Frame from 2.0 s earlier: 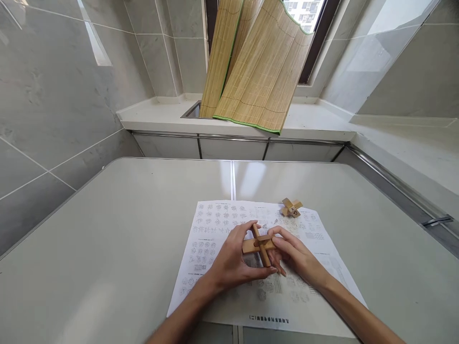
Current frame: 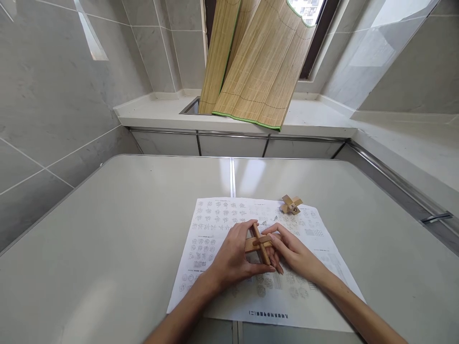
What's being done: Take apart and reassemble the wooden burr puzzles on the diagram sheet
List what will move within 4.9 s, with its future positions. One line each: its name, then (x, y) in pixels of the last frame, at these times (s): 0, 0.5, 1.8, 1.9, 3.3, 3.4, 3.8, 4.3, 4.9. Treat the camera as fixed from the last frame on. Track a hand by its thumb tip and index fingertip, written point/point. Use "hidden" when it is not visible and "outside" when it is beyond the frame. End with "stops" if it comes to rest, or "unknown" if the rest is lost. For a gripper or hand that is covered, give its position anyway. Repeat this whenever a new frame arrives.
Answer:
flat brown notched wooden piece marked 3: (251, 245) (253, 244) hidden hidden (260, 240) (260, 240) (253, 236) (254, 236) (240, 237)
flat brown slotted wooden piece marked 1: (262, 244) (264, 243) (272, 227) (273, 226) (268, 243) (268, 242) (273, 242) (274, 242) (274, 232)
right hand: (269, 233)/(264, 240) (267, 234)/(260, 234) (269, 244)/(272, 213) (268, 243)/(272, 213) (262, 257)/(267, 220) (262, 256)/(268, 221) (265, 260)/(270, 221) (264, 259)/(271, 219) (264, 252)/(270, 216)

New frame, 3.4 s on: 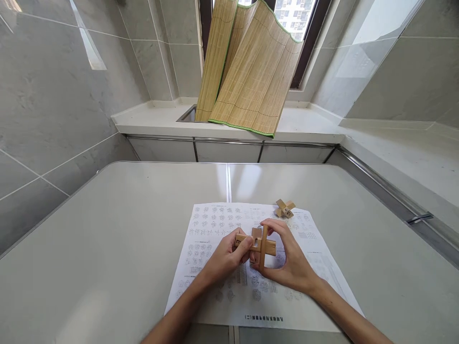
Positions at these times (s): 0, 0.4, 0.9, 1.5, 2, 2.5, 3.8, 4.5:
flat brown notched wooden piece marked 3: (255, 245) (249, 241) (249, 241) (236, 243) (237, 252) (239, 254) (245, 258) (203, 221)
flat brown slotted wooden piece marked 1: (263, 247) (268, 246) (269, 246) (270, 237) (268, 239) (267, 238) (258, 253) (216, 216)
flat brown notched wooden piece marked 2: (255, 249) (256, 248) (256, 248) (256, 248) (256, 248) (251, 250) (250, 255) (209, 218)
left hand: (257, 237)/(248, 249) (253, 234)/(243, 249) (253, 233)/(243, 248) (240, 225)/(228, 243) (239, 232)/(233, 240) (249, 244)/(242, 232) (265, 284)/(262, 234) (222, 228)/(215, 204)
right hand: (257, 261)/(263, 225) (260, 264)/(265, 226) (260, 263)/(266, 224) (260, 256)/(265, 220) (259, 262)/(262, 222) (262, 260)/(262, 221) (260, 263)/(254, 228) (262, 247)/(255, 231)

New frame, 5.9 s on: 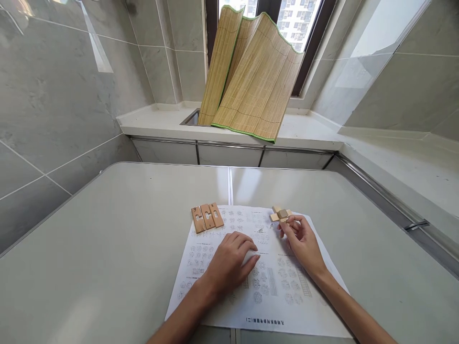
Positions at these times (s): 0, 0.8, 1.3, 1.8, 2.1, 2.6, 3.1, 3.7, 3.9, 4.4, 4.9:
pale notched wooden block: hidden (261, 251) (262, 252) (258, 245) (250, 234) (252, 236) (259, 246) (251, 246) (252, 261) (249, 259) (246, 250)
pale notched wooden block: hidden (267, 261) (260, 257) (254, 253) (267, 243) (263, 245) (259, 248) (259, 248) (259, 248) (258, 251) (257, 251)
pale notched wooden block: hidden (271, 250) (269, 248) (266, 249) hidden hidden hidden (267, 225) (264, 226) (262, 238) (261, 246)
left hand: (257, 257)/(259, 254) (272, 275)/(271, 244) (275, 279)/(268, 242) (271, 266)/(262, 238) (265, 250)/(255, 231) (266, 253)/(256, 232) (272, 265)/(264, 238) (260, 260)/(247, 238) (259, 276)/(248, 251) (253, 271)/(247, 247) (254, 264)/(248, 239)

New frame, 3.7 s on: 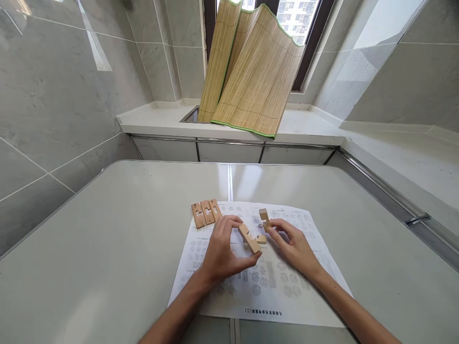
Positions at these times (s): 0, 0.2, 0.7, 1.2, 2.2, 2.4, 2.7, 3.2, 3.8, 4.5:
pale notched wooden block: (249, 239) (250, 254) (246, 252) (244, 244) (231, 258) (200, 260) (181, 253) (182, 247) stops
pale notched wooden block: (259, 239) (259, 239) (253, 242) (252, 243) (239, 259) (206, 259) (188, 249) (189, 241) stops
pale notched wooden block: (265, 220) (263, 221) (260, 232) (259, 240) (246, 251) (215, 251) (196, 240) (196, 235) stops
left hand: (258, 253)/(245, 232) (257, 268)/(246, 244) (251, 264)/(245, 241) (252, 257)/(247, 233) (246, 270)/(240, 246) (219, 266)/(212, 245) (198, 254)/(189, 238) (198, 245)/(187, 234) (198, 247)/(175, 218) (214, 228)/(215, 212)
right hand: (268, 228)/(265, 228) (266, 229)/(266, 230) (265, 238)/(268, 241) (261, 250)/(268, 250) (262, 242)/(259, 245) stops

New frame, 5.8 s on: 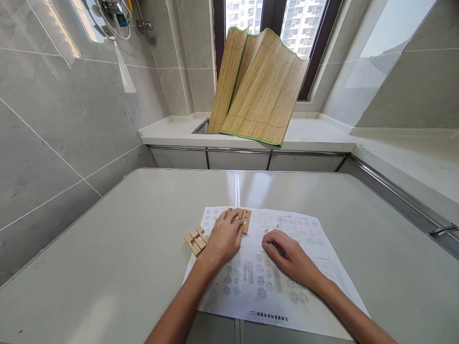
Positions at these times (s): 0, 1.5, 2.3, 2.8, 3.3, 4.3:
flat brown notched wooden piece marked 3: hidden (254, 224) (260, 236) (261, 232) (260, 232) (274, 238)
flat brown slotted wooden piece marked 1: (246, 221) (273, 227) (280, 224) (279, 225) (277, 227) (265, 241)
flat brown notched wooden piece marked 2: (239, 215) (261, 225) stops
left hand: (242, 228)/(247, 223) (253, 225)/(253, 238) (257, 231)/(259, 247) (255, 229)/(256, 245) (255, 229)/(253, 245) (264, 233)/(262, 250)
right hand: (267, 244)/(265, 250) (274, 238)/(281, 219) (288, 238)/(280, 216) (286, 241)/(279, 216) (281, 246)/(277, 218) (271, 265)/(265, 227)

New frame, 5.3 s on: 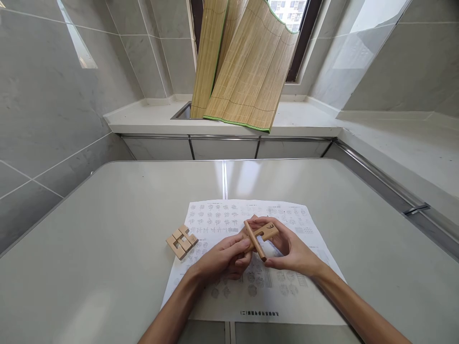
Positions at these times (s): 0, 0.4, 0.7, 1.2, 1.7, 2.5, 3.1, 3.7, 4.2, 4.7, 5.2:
flat brown notched wooden piece marked 3: (264, 233) (242, 209) (232, 203) (235, 206) (245, 211) (246, 213) (250, 216) (247, 214) (253, 219) (254, 222) (256, 227)
flat brown slotted wooden piece marked 1: (255, 241) (240, 221) (231, 216) (234, 217) (244, 224) (244, 226) (248, 227) (246, 226) (246, 231) (246, 234) (252, 238)
flat brown notched wooden piece marked 2: (250, 228) (250, 228) (245, 232) (254, 232) (264, 219) (261, 227) (266, 225) (264, 227) (261, 235) (262, 238) (259, 246)
left hand: (254, 239)/(249, 252) (239, 224)/(244, 235) (235, 220)/(240, 228) (241, 221)/(245, 220) (249, 229)/(253, 229) (251, 232)/(253, 238) (255, 235)/(256, 243) (253, 232)/(255, 232) (260, 239)/(260, 247) (260, 241)/(263, 250) (260, 248)/(262, 266)
right hand: (264, 267)/(254, 223) (258, 242)/(254, 221) (250, 248)/(247, 219) (254, 241)/(253, 221) (281, 224)/(261, 209) (271, 241)/(262, 215) (272, 233)/(264, 214) (270, 235)/(262, 216) (266, 244)/(259, 220) (265, 249)/(259, 220) (260, 254)/(257, 221)

